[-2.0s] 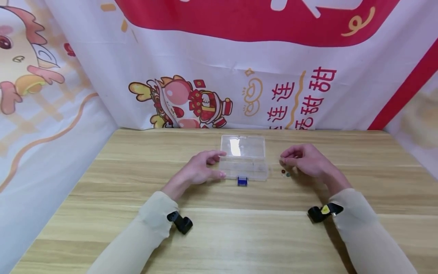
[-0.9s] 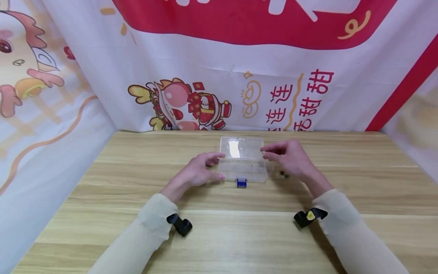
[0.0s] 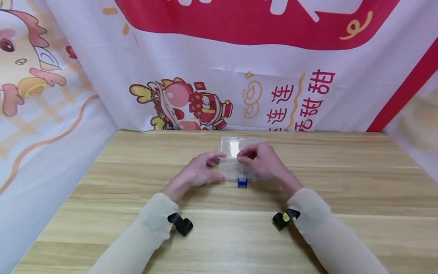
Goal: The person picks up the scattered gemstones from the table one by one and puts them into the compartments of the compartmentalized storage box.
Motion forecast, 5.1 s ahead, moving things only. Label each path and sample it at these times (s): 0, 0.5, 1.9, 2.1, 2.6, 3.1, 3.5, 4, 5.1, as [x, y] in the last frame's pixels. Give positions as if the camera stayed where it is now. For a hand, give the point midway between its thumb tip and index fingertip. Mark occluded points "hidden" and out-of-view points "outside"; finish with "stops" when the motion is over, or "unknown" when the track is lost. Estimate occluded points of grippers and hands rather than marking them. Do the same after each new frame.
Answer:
pale translucent gemstone: [238, 158] [229, 161] [229, 162] hidden hidden hidden hidden hidden hidden
right hand: [235, 158] [226, 162] [226, 162] [226, 161] [256, 155] [280, 164] [280, 168] [278, 171] [275, 171]

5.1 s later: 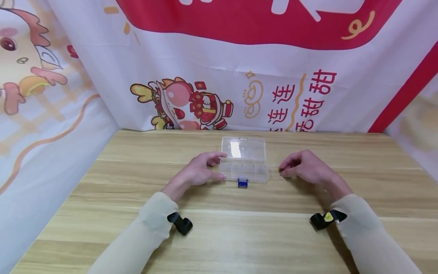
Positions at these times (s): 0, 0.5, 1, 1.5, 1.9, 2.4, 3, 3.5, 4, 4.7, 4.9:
dark red gemstone: [281, 171] [273, 166] [268, 167] [265, 170] [264, 170] [263, 171] [264, 171] [263, 171] stops
right hand: [276, 172] [269, 167] [265, 168] stops

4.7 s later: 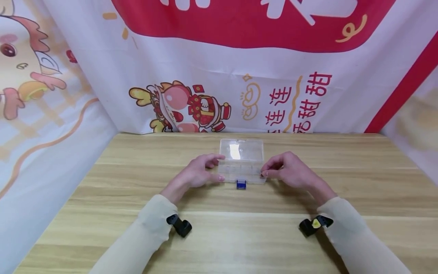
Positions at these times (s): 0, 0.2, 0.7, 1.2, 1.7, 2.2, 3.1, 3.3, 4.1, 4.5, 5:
green gemstone: hidden hidden [286, 177] [286, 177] [286, 177] [285, 176] [275, 170] [273, 168] [258, 167] [253, 168] [251, 172]
right hand: [260, 173] [261, 172] [279, 173] [281, 176] [281, 178] [282, 177] [272, 170] [269, 168] [255, 167] [250, 170] [249, 174]

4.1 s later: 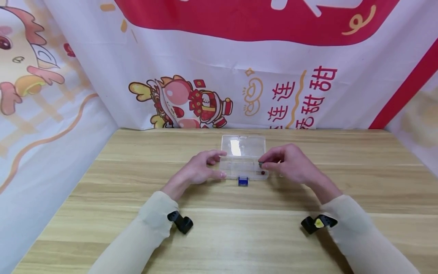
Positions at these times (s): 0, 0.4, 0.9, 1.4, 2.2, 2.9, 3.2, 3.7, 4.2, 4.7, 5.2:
green gemstone: [261, 164] [255, 165] [253, 169] [252, 170] [247, 172] stops
small clear gemstone: [282, 176] [282, 176] [282, 176] [282, 176] [282, 176] [282, 176] [282, 176] [282, 176] [280, 176] [278, 173] [273, 164]
right hand: [258, 164] [252, 167] [251, 171] [250, 171] [250, 171] [272, 163] [276, 172] [276, 176] [276, 178] [275, 173] [270, 166]

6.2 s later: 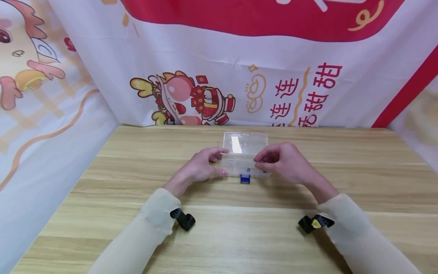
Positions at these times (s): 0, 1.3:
small clear gemstone: [255, 162] [240, 165]
right hand: [253, 164] [238, 166]

